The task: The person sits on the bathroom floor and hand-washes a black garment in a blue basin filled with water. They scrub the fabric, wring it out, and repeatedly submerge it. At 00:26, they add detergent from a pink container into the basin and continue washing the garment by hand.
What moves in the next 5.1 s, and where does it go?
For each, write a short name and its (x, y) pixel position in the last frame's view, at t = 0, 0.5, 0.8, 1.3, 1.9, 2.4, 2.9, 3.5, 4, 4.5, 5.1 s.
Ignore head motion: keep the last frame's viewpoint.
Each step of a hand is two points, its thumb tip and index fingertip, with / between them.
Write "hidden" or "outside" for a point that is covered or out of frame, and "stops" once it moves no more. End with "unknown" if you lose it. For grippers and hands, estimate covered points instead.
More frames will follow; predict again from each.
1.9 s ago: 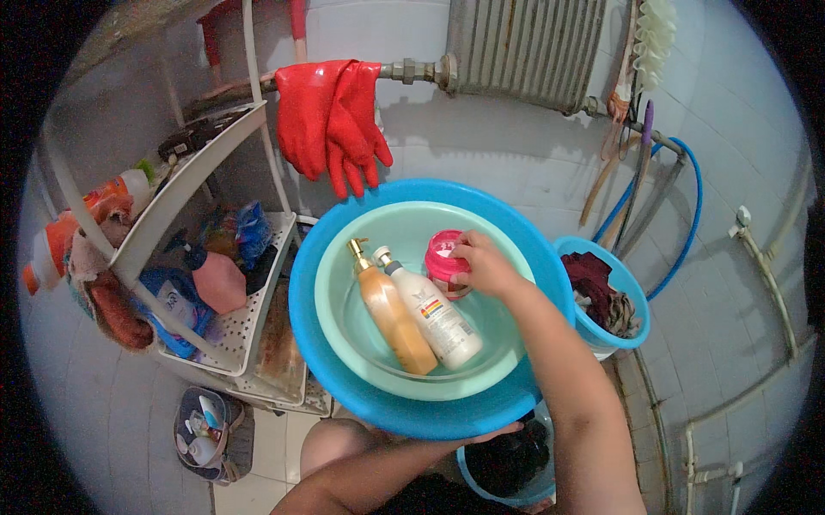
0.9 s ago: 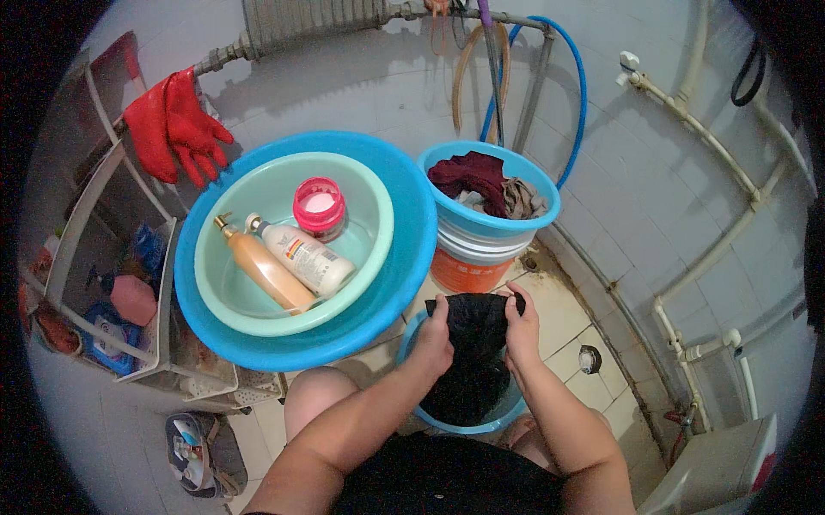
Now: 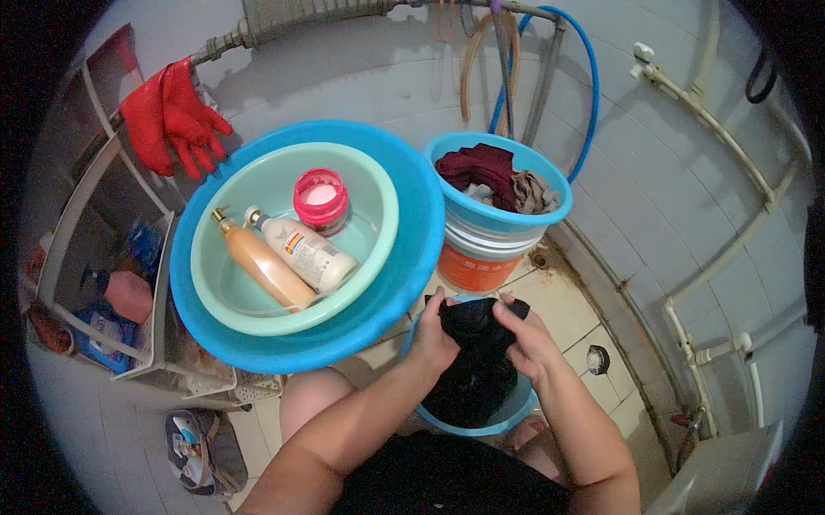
black garment: (473, 358) (469, 361) (463, 363) (450, 373) (457, 365) (466, 362) (487, 355) (488, 360) (484, 332) (464, 379) (476, 353)
left hand: (445, 291)/(457, 303) (460, 298)/(474, 293) (443, 294)/(453, 294) (413, 322)/(419, 318) (427, 311)/(425, 315) (427, 327)/(435, 326) (469, 306)/(484, 300) (471, 291)/(490, 289) (451, 284)/(478, 283) (450, 293)/(471, 295) (435, 286)/(455, 294)
right hand: (502, 302)/(493, 298) (478, 307)/(477, 290) (460, 300)/(457, 284) (432, 317)/(422, 312) (473, 316)/(467, 325) (474, 303)/(468, 310) (475, 291)/(480, 274) (484, 282)/(481, 263) (521, 250)/(499, 258) (449, 302)/(452, 303) (485, 281)/(484, 300)

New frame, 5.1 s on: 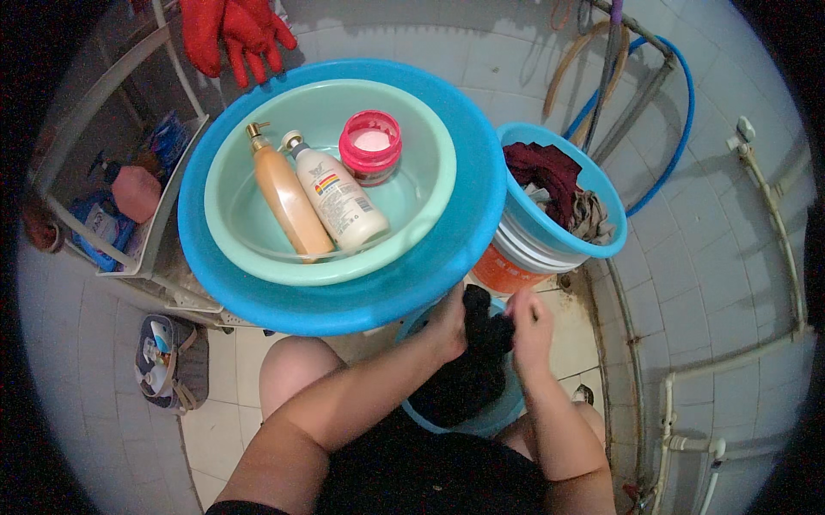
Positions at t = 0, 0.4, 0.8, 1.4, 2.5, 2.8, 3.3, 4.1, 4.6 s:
black garment: (477, 360) (483, 365) (476, 349) (466, 347) (463, 357) (458, 357) (470, 376) (466, 356) (465, 346)
left hand: (461, 276)/(476, 290) (480, 298)/(492, 311) (464, 285)/(451, 280) (435, 292)/(430, 289) (458, 308)/(445, 292) (438, 299)/(441, 291) (459, 297)/(473, 309) (444, 331)/(446, 310) (425, 307)/(426, 297)
right hand: (517, 293)/(508, 312) (517, 274)/(510, 294) (550, 274)/(536, 292) (524, 284)/(519, 280) (490, 303)/(490, 313) (497, 298)/(494, 295) (457, 300)/(466, 311) (503, 322)/(506, 313) (532, 301)/(534, 290)

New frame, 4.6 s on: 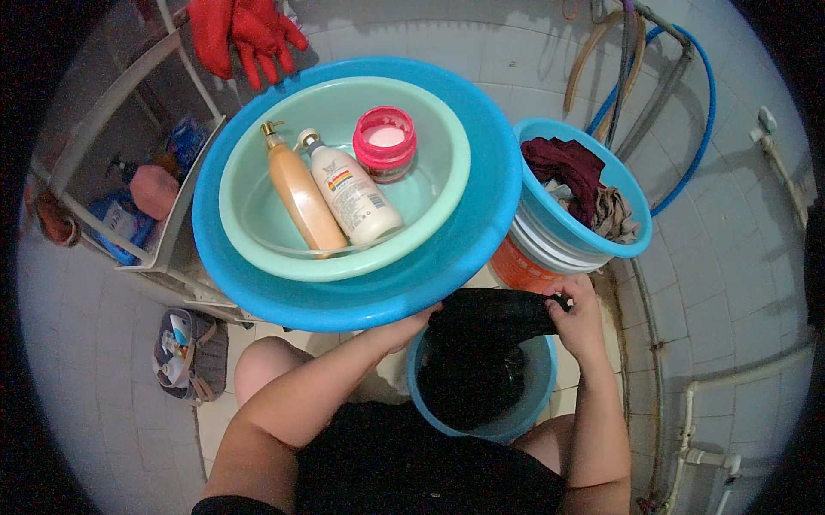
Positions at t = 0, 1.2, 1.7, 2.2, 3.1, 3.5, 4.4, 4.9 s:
black garment: (480, 348) (482, 351) (492, 345) (486, 352) (489, 382) (503, 372) (459, 397) (460, 397)
left hand: (439, 307)/(441, 297) (467, 322)/(471, 303) (479, 319)/(488, 302) (471, 316)/(473, 309) (499, 295)/(519, 307) (512, 298)/(531, 315) (478, 294)/(497, 294) (480, 289)/(496, 293)
right hand: (550, 302)/(551, 291) (541, 339)/(550, 328) (568, 296)/(568, 308) (560, 336)/(541, 322) (505, 304)/(505, 302) (526, 276)/(525, 277) (466, 335)/(465, 299) (484, 316)/(479, 294)

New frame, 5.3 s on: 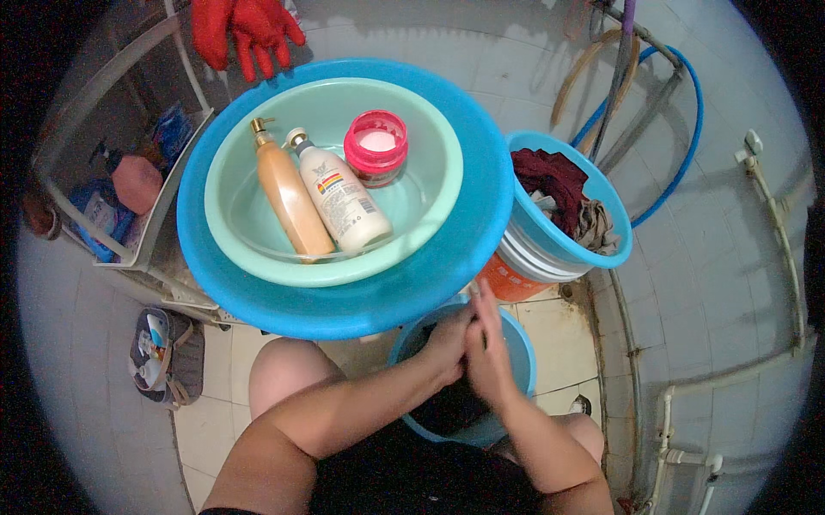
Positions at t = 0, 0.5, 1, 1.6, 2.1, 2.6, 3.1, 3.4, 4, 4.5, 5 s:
black garment: (455, 397) (476, 363) (472, 359) (463, 397) (458, 368) (460, 394) (488, 353) (471, 346) (473, 343) (442, 390) (466, 392)
left hand: (477, 300)/(494, 311) (492, 319)/(493, 314) (473, 292)/(488, 300) (472, 316)/(492, 318) (462, 299)/(474, 302) (471, 312)/(485, 311) (478, 309)/(496, 308) (425, 289)/(430, 288) (430, 290)/(433, 284) (458, 297)/(473, 294) (466, 307)/(484, 305)
right hand: (478, 320)/(476, 293) (526, 311)/(535, 290) (512, 308)/(516, 300) (478, 314)/(474, 295) (492, 326)/(486, 306) (480, 312)/(491, 281) (554, 277)/(531, 270) (535, 290)/(537, 278) (544, 289)/(531, 279) (452, 335)/(460, 294) (482, 304)/(484, 276)

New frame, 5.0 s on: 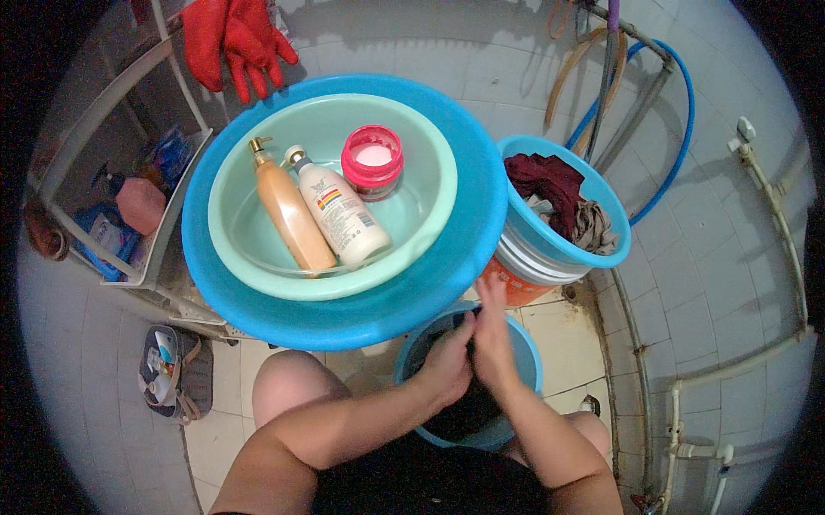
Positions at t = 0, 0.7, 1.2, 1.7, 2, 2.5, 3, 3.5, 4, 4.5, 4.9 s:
black garment: (470, 397) (444, 404) (488, 380) (497, 358) (451, 407) (493, 386) (510, 358) (471, 353) (458, 408) (479, 355) (474, 343)
left hand: (467, 313)/(485, 311) (462, 305)/(485, 303) (488, 318)/(512, 318) (488, 301)/(519, 305) (484, 299)/(508, 297) (490, 313)/(515, 315) (533, 363)/(525, 305) (464, 281)/(486, 295) (488, 327)/(500, 329) (465, 288)/(478, 293) (477, 297)/(490, 311)
right hand: (482, 310)/(483, 283) (467, 326)/(470, 290) (510, 297)/(515, 272) (564, 287)/(543, 282) (472, 315)/(483, 306) (507, 304)/(505, 298) (556, 298)/(562, 277) (484, 365)/(498, 350) (482, 326)/(492, 331) (516, 325)/(523, 310) (443, 376)/(460, 384)

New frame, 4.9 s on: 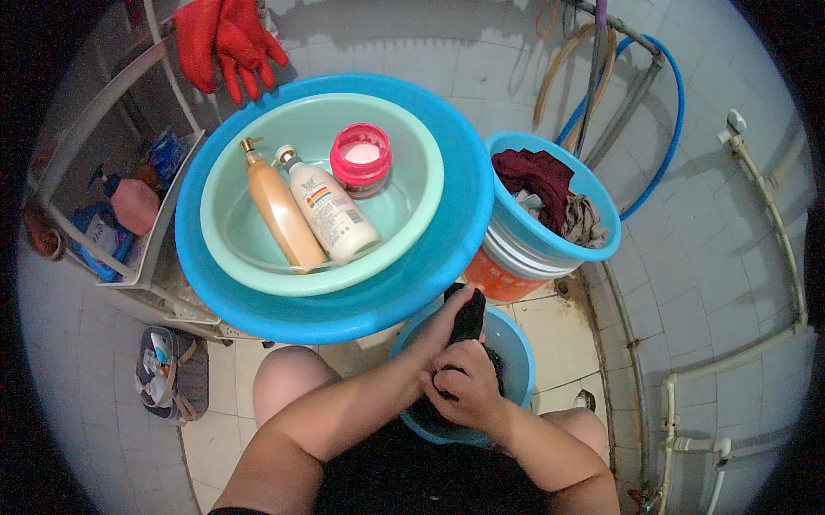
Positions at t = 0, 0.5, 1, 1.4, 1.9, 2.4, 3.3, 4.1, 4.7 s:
black garment: (464, 337) (466, 379) (469, 360) (464, 381) (444, 383) (460, 355) (473, 333) (470, 353) (474, 364)
left hand: (466, 291)/(479, 306) (465, 309)/(479, 319) (464, 301)/(471, 305) (455, 305)/(469, 316) (443, 311)/(450, 324) (443, 283)/(460, 288) (459, 281)/(474, 292) (462, 299)/(485, 299) (467, 315)/(483, 317)
right hand: (433, 371)/(450, 377) (469, 317)/(474, 314) (503, 300)/(503, 299) (445, 327)/(462, 333) (427, 354)/(444, 360) (486, 316)/(483, 298) (433, 369)/(448, 369) (497, 296)/(486, 296) (477, 308)/(487, 316)

